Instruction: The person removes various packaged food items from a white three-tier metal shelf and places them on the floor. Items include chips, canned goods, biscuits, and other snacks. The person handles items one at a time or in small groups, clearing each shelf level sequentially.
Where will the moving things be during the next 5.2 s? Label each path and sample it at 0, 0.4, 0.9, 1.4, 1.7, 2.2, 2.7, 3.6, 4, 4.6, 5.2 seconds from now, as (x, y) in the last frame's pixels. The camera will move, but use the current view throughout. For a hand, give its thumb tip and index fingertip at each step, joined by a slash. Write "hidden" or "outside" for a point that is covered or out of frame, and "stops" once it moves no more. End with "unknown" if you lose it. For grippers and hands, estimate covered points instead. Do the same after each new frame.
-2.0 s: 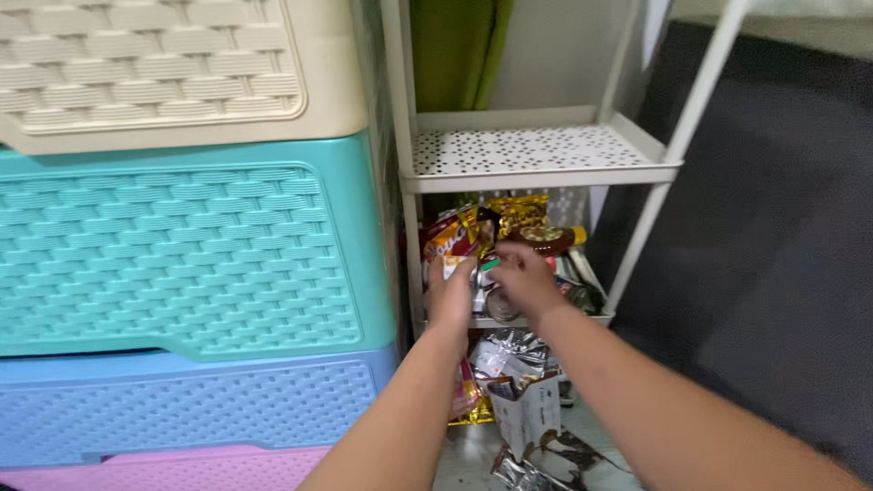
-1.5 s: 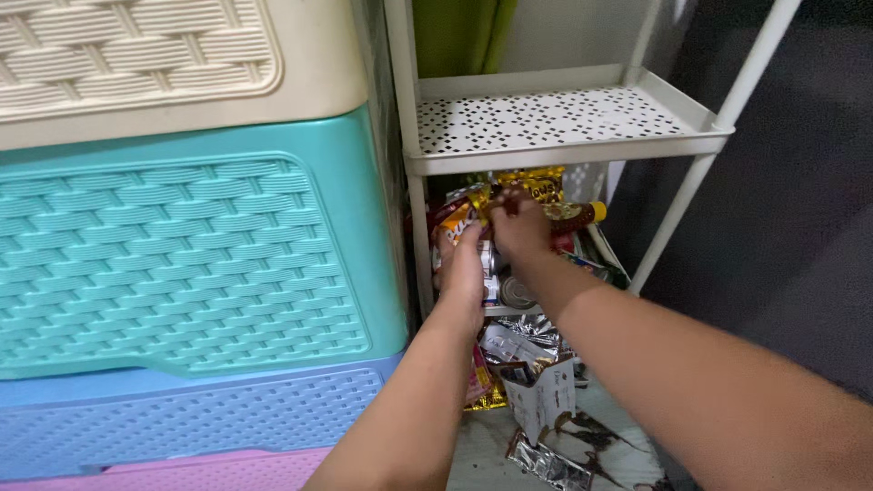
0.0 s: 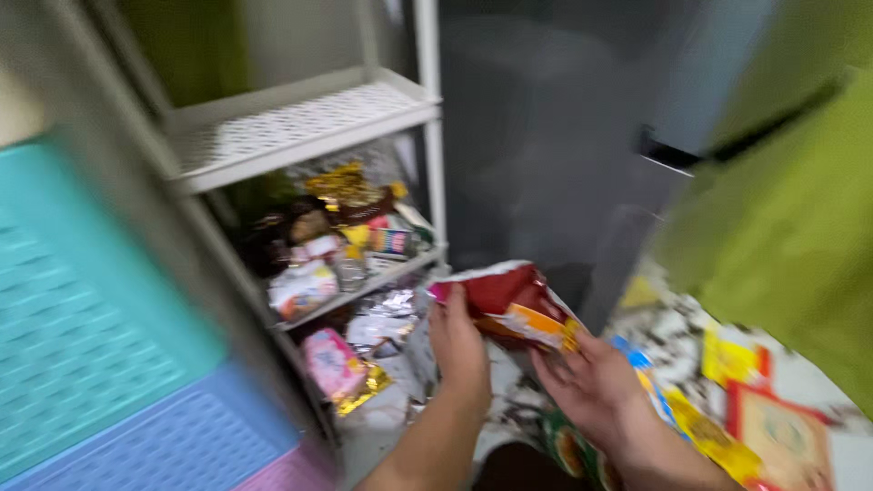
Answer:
red and orange chip bag: (507, 306) (755, 439) hidden hidden hidden hidden hidden hidden hidden hidden hidden
white and orange food can: (303, 291) (303, 291) (303, 291) (303, 291) (312, 290) (329, 290) (348, 290) (409, 307) (415, 331) (515, 310) (710, 401)
555 tuna afritada can: hidden hidden hidden hidden hidden hidden (344, 245) (436, 275) (442, 299) (564, 285) (786, 384)
yellow and orange food can: (351, 273) (351, 273) (351, 273) (351, 273) (350, 278) (368, 251) (437, 269) (488, 278) (485, 298) (616, 294) (824, 415)
left hand: (452, 288)/(457, 283) (728, 398)/(715, 396) (579, 308)/(608, 337) (351, 276)/(346, 285) (354, 296)/(320, 265) (349, 307)/(334, 278) (367, 271)/(340, 239) (406, 294)/(433, 273) (416, 310)/(428, 311) (532, 271)/(548, 281) (750, 361)/(723, 336)
right hand: (576, 332)/(556, 321) outside (618, 348)/(595, 334) (374, 266)/(370, 249) (347, 300)/(339, 271) (362, 261)/(363, 232) (435, 238)/(429, 250) (479, 251)/(470, 264) (482, 263)/(465, 286) (596, 252)/(572, 273) (809, 359)/(767, 367)

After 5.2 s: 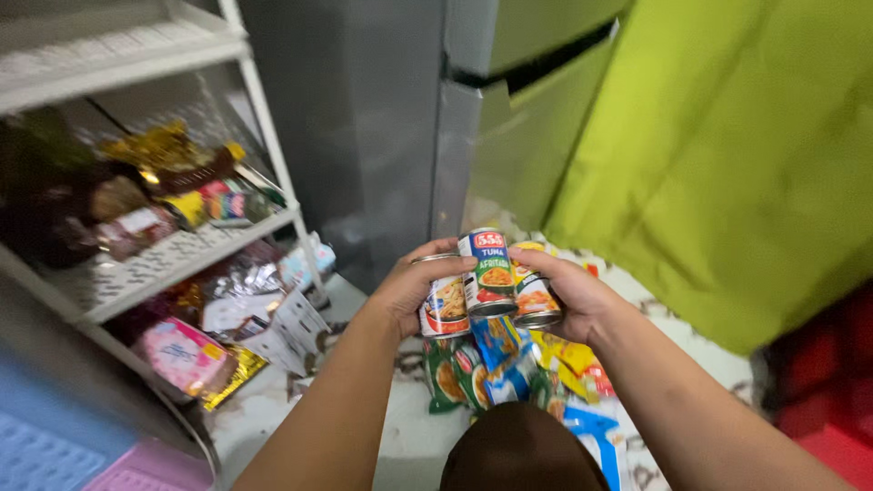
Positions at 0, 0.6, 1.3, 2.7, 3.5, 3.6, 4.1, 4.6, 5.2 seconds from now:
white and orange food can: (442, 297) (423, 369) (433, 342) (441, 334) hidden hidden hidden hidden hidden
555 tuna afritada can: (488, 271) (454, 352) (452, 332) (511, 331) stops
yellow and orange food can: (533, 286) (490, 371) (472, 360) hidden hidden hidden hidden hidden hidden
yellow and red food can: (186, 209) (186, 209) (186, 209) (186, 209) (186, 209) (208, 203) (216, 222) (319, 255) (482, 327)
blue and green 555 tuna can: (237, 206) (237, 206) (237, 206) (237, 206) (256, 205) (253, 207) (280, 214) (378, 266) (533, 357)
left hand: (471, 260)/(470, 243) (452, 355)/(441, 332) (451, 351)/(442, 337) (400, 300)/(385, 259) (198, 211)/(148, 186) (215, 226)/(178, 194) (221, 225)/(178, 213) (301, 224)/(292, 209) (484, 317)/(496, 299)
right hand: (516, 248)/(497, 261) (484, 349)/(468, 354) (465, 365)/(478, 340) (411, 280)/(408, 270) (239, 214)/(238, 177) (242, 220)/(241, 183) (256, 186)/(278, 172) (356, 211)/(365, 207) (514, 325)/(529, 316)

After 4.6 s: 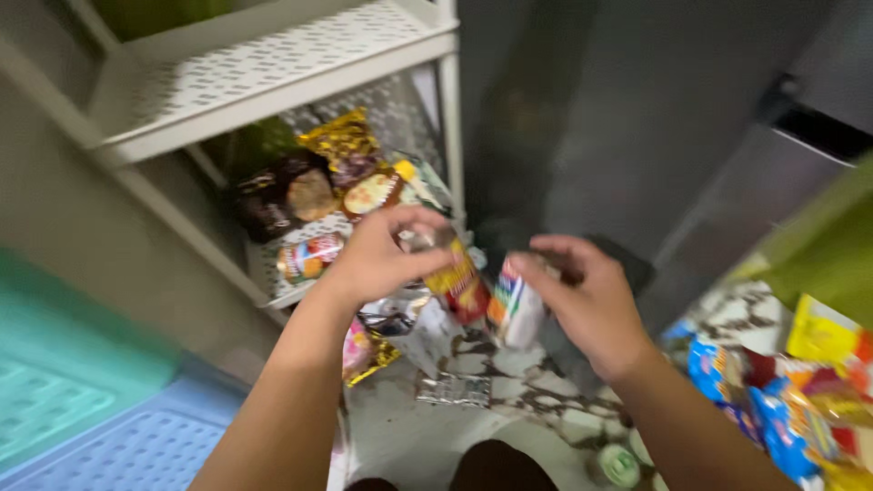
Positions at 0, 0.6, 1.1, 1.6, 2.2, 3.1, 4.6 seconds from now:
yellow and red food can: (456, 278) (634, 425) (630, 443) (646, 458) (623, 458) hidden hidden
blue and green 555 tuna can: (518, 303) (691, 483) (667, 488) outside outside hidden (637, 474)
red and white labelled can: (311, 256) (311, 256) (311, 256) (311, 256) (311, 256) hidden (610, 456)
left hand: (449, 261)/(442, 232) (648, 432)/(669, 404) (639, 446)/(663, 423) (651, 475)/(672, 442) (608, 484)/(624, 427) (357, 252)/(314, 240) (606, 438)/(613, 435)
right hand: (522, 263)/(531, 248) (688, 455)/(710, 442) (686, 465)/(706, 470) (679, 489)/outside outside/(647, 480) (364, 253)/(366, 225) (596, 465)/(608, 442)

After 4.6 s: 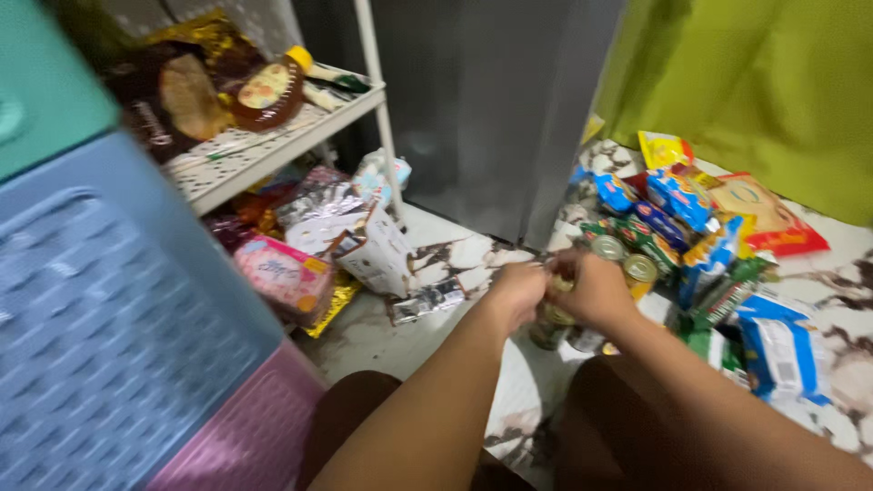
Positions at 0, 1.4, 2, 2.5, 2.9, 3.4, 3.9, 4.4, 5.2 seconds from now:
red and white labelled can: (557, 300) hidden hidden hidden hidden (547, 325) (547, 325) hidden hidden
brown bottle with yellow cap: (269, 90) (263, 86) (262, 105) (264, 113) (270, 94) (533, 182) (539, 258) hidden hidden
green Presto biscuit packs: (336, 83) (336, 83) (317, 83) (359, 86) (402, 108) (601, 244) (635, 276) (728, 280) hidden
left hand: (547, 281)/(551, 281) (308, 109)/(285, 107) (308, 133)/(275, 127) (314, 137)/(276, 126) (274, 103)/(253, 91) (557, 196)/(537, 182) (556, 258)/(537, 239) (589, 264)/(568, 230) (321, 68)/(260, 47)
right hand: (547, 294)/(549, 275) (338, 135)/(349, 134) (339, 99)/(334, 96) (378, 81)/(373, 67) (454, 95)/(461, 85) (645, 229)/(628, 218) (676, 276)/(659, 268) (714, 275)/(714, 265) (359, 67)/(347, 52)

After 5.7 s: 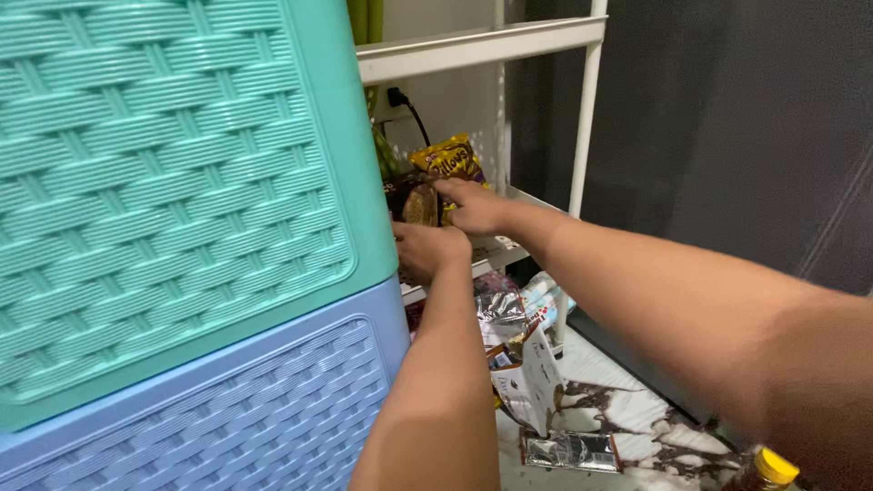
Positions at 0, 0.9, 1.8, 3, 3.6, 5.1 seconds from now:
dark brown Grahams cracker pack: (416, 205) (500, 134) outside outside stops
yellow Pillows snack bag: (452, 164) (452, 164) (452, 164) (452, 164) (452, 164) (495, 175)
left hand: (448, 223)/(384, 224) (534, 160)/(493, 120) outside (626, 231)/(591, 214) (521, 243)/(498, 248) (501, 223)/(494, 223)
right hand: (449, 216)/(434, 180) (527, 177)/(546, 148) outside (656, 258)/(641, 234) (522, 240)/(516, 230) (501, 221)/(506, 211)

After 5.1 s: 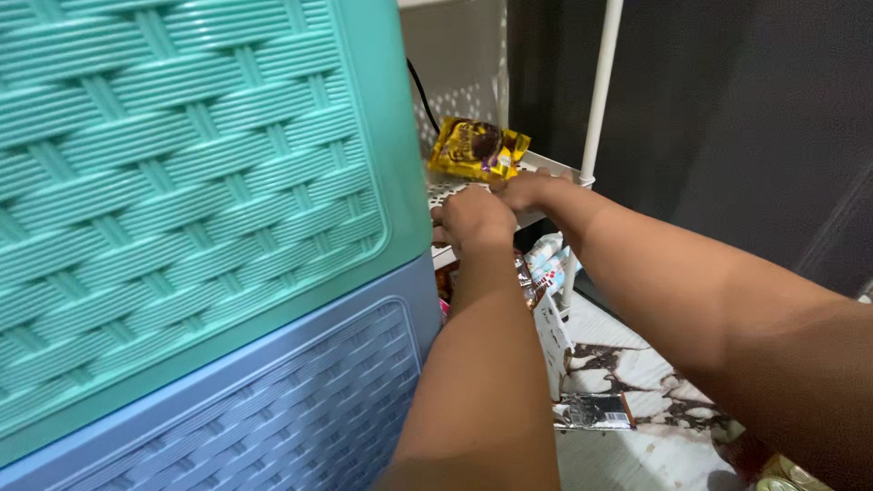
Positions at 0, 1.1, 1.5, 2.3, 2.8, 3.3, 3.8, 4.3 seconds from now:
yellow Pillows snack bag: (477, 150) (629, 170) outside outside outside hidden hidden hidden
left hand: (489, 206)/(480, 206) (574, 183)/(546, 207) outside outside outside outside outside unknown
right hand: (487, 202)/(492, 191) (669, 204)/(669, 214) outside outside outside unknown

